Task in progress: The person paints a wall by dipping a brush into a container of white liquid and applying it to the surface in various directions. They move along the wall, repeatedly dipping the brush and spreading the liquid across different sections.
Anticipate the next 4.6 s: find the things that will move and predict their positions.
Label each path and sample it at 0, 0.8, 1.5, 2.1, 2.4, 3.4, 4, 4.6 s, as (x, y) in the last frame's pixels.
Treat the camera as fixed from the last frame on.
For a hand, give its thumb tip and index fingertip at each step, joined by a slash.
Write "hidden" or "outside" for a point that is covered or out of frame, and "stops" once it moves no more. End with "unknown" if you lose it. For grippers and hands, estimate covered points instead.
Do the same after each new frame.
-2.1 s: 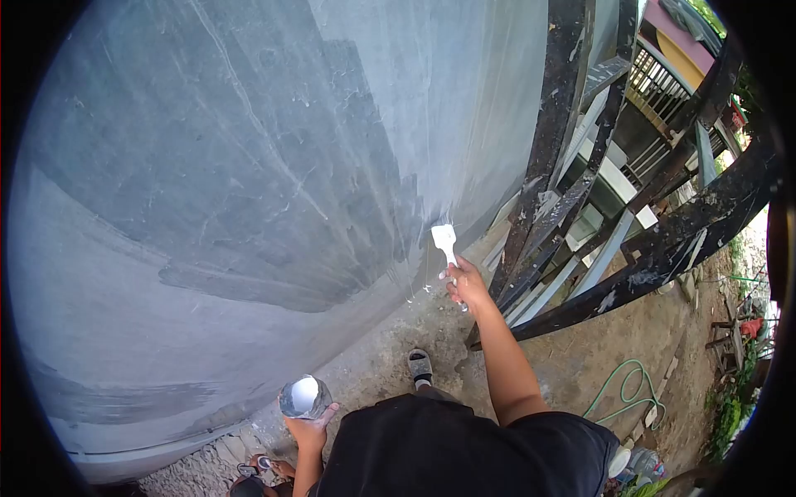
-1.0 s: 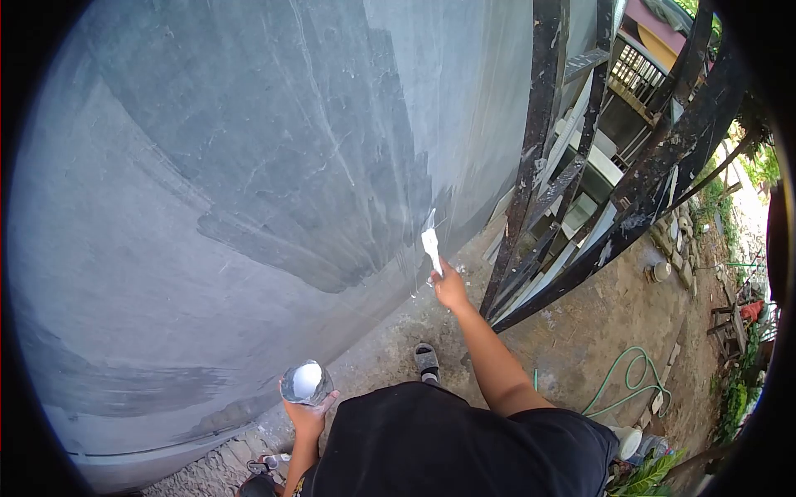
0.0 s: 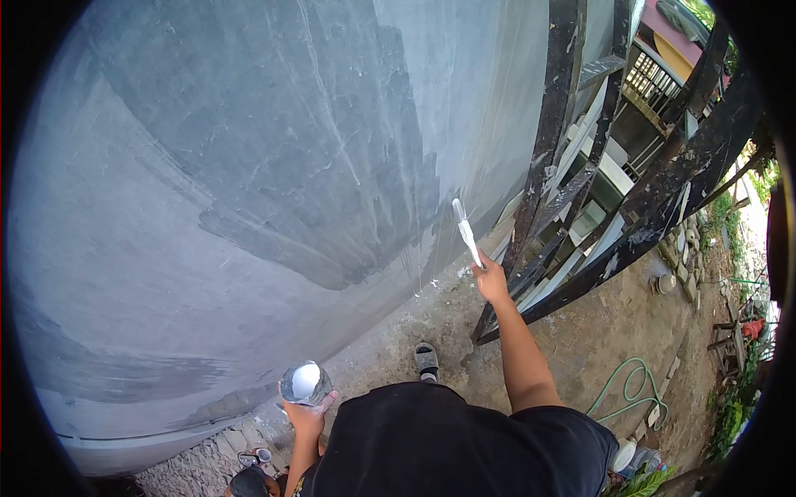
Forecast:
white paintbrush: (469, 239) (425, 268) (365, 336) (419, 282) (338, 352) (412, 288) (370, 334) (401, 297)
clear plastic paint cup: (306, 385) (300, 394) (296, 400) (286, 412) (280, 413) (298, 399) stops
left hand: (336, 396)/(297, 376) (331, 403)/(289, 383) (326, 407)/(285, 389) (315, 421)/(276, 403) (307, 423)/(268, 405) (330, 406)/(289, 391) (330, 406)/(290, 393) (331, 407)/(294, 396)
right hand: (473, 266)/(476, 249) (439, 293)/(439, 277) (387, 348)/(383, 332) (423, 313)/(428, 299) (358, 369)/(354, 353) (426, 311)/(424, 297) (395, 342)/(386, 329) (417, 320)/(415, 304)

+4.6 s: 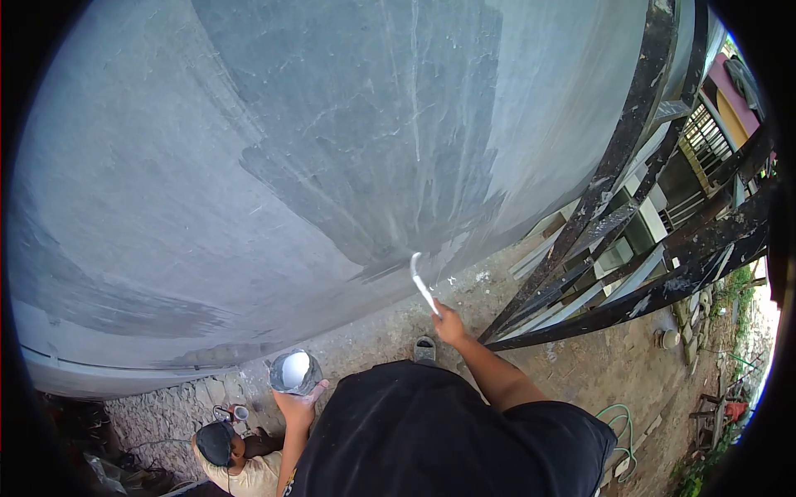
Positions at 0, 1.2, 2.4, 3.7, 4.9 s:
white paintbrush: (422, 287) (457, 265) (413, 308) (444, 282) (455, 275)
clear plastic paint cup: (296, 373) (310, 364) (320, 346) (314, 350) (317, 343)
left hand: (328, 384)/(291, 364) (339, 376)/(307, 355) (349, 361)/(323, 338) (341, 364)/(314, 343) (346, 355)/(310, 332)
right hand: (431, 314)/(433, 297) (465, 290)/(467, 275) (432, 319)/(427, 304) (454, 303)/(454, 288) (465, 300)/(465, 282)

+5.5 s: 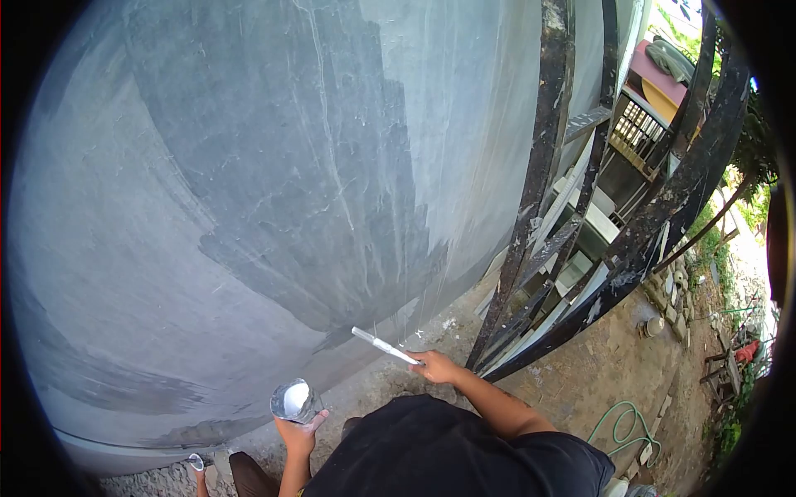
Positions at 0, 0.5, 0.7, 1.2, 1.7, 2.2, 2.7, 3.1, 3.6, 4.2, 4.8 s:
white paintbrush: (388, 348) (434, 295) (378, 332) (400, 321) (385, 323) (426, 301) (331, 370) (443, 290) (435, 288) (430, 285) (297, 417)
clear plastic paint cup: (296, 401) (288, 412) (292, 410) (292, 413) (288, 417) (276, 423) (267, 453) (252, 474) (252, 473) (251, 461) (265, 482)
left hand: (328, 413)/(295, 393) (318, 422)/(284, 401) (324, 422)/(286, 401) (323, 423)/(289, 403) (319, 425)/(285, 407) (310, 436)/(271, 414) (299, 466)/(262, 441) (285, 486)/(248, 463) (283, 481)/(247, 464) (286, 470)/(244, 452) (298, 491)/(256, 474)
right hand: (411, 368)/(404, 353) (439, 325)/(443, 308) (391, 361)/(390, 341) (415, 348)/(413, 327) (396, 353)/(397, 333) (433, 332)/(434, 314) (359, 391)/(349, 370) (444, 320)/(444, 297) (444, 321)/(441, 298) (439, 320)/(438, 295) (329, 437)/(313, 417)

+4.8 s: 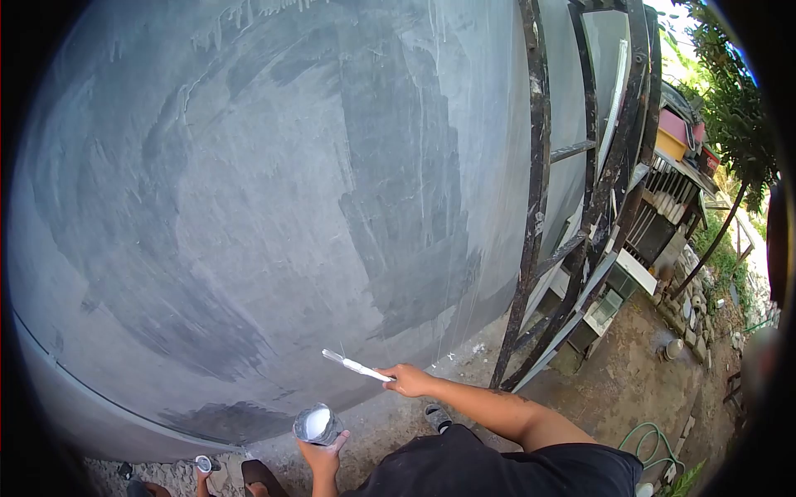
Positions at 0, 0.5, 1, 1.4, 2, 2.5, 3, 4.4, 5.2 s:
white paintbrush: (358, 368) (400, 353) (406, 113) (409, 348) (429, 165) (435, 346) (461, 154) (480, 230) (521, 158)
clear plastic paint cup: (317, 425) (311, 443) (317, 435) (324, 435) (324, 434) (328, 428) (327, 428) (341, 406) (337, 416)
left hand: (348, 434)/(310, 418) (341, 451)/(303, 434) (347, 445)/(312, 429) (356, 444)/(318, 426) (357, 445)/(317, 427) (358, 440)/(319, 422) (355, 439)/(328, 421) (367, 417)/(337, 399) (367, 429)/(333, 406)
right hand: (384, 387)/(372, 370) (416, 370)/(413, 362) (450, 181)/(436, 130) (419, 373)/(417, 353) (451, 226)/(442, 194) (445, 366)/(443, 358) (494, 212)/(479, 187) (500, 259)/(490, 243) (527, 210)/(524, 187)

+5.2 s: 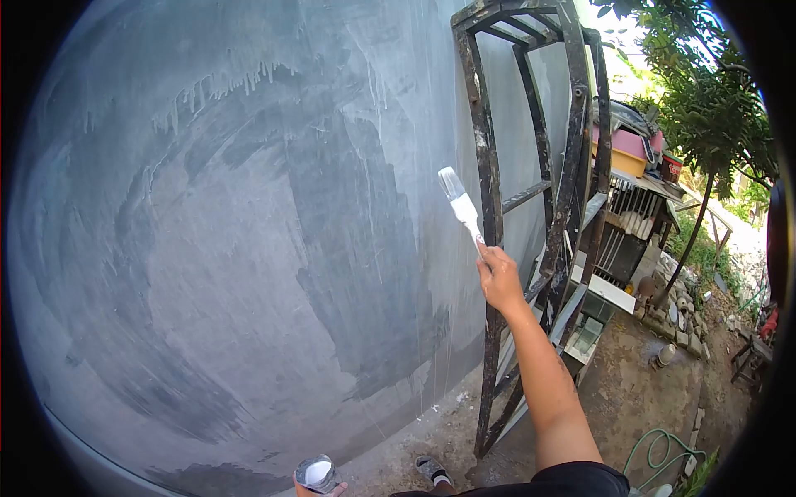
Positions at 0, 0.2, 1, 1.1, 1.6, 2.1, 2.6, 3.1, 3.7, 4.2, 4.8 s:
white paintbrush: (468, 216) (439, 283) (431, 447) (434, 443) (458, 345) (311, 466) (298, 435) (305, 438) (331, 417) (391, 458) (398, 470)
clear plastic paint cup: (317, 475) (320, 474) (311, 485) (312, 485) (297, 489) outside outside outside outside (314, 495) (327, 477)
left hand: (347, 486)/(312, 465) (349, 485)/(310, 463) (335, 494)/(303, 477) (336, 495)/(304, 479) outside/(286, 483) outside outside outside outside outside/(302, 487) (355, 485)/(318, 466)
right hand: (478, 266)/(474, 244) (457, 317)/(451, 302) (445, 464)/(439, 455) (447, 460)/(440, 450) (478, 372)/(476, 351) (344, 478)/(327, 463) (321, 464)/(313, 441) (327, 468)/(322, 446) (353, 453)/(349, 432) (406, 479)/(395, 471) (414, 480)/(402, 476)

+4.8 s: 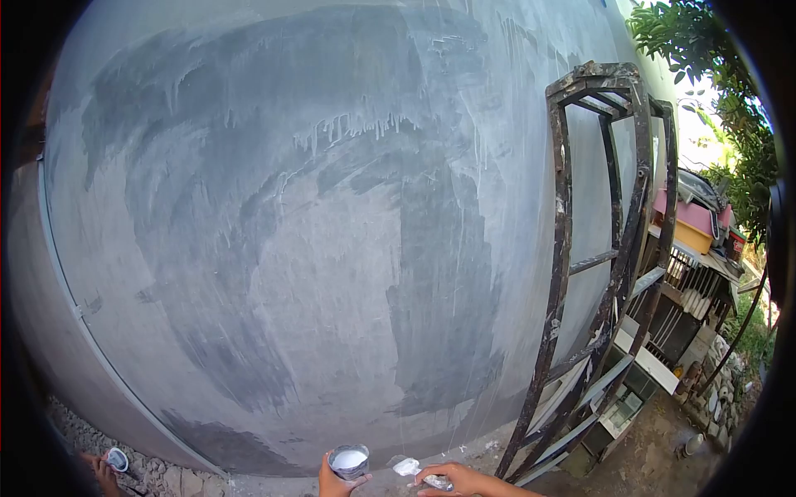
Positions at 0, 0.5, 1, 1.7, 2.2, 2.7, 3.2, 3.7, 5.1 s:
white paintbrush: (415, 471) (409, 440) (390, 458) (394, 455) (419, 437) (425, 276) (425, 167) (421, 403) (401, 355)
clear plastic paint cup: (350, 462) (343, 449) (348, 460) (369, 470) (382, 461) (344, 453) (333, 446) (332, 449) (322, 448)
left hand: (371, 476)/(346, 451) (365, 462)/(334, 437) (361, 472)/(336, 446) (382, 482)/(359, 455) (396, 475)/(372, 449) (359, 468)/(332, 444) (347, 463)/(322, 436) (347, 463)/(325, 437) (338, 463)/(314, 439)
right hand: (426, 483)/(416, 478) (421, 456)/(423, 457) (404, 462)/(401, 465) (394, 456)/(393, 454) (423, 440)/(417, 438) (432, 290)/(425, 286) (435, 185)/(428, 182) (430, 418)/(423, 413) (418, 372)/(404, 369)

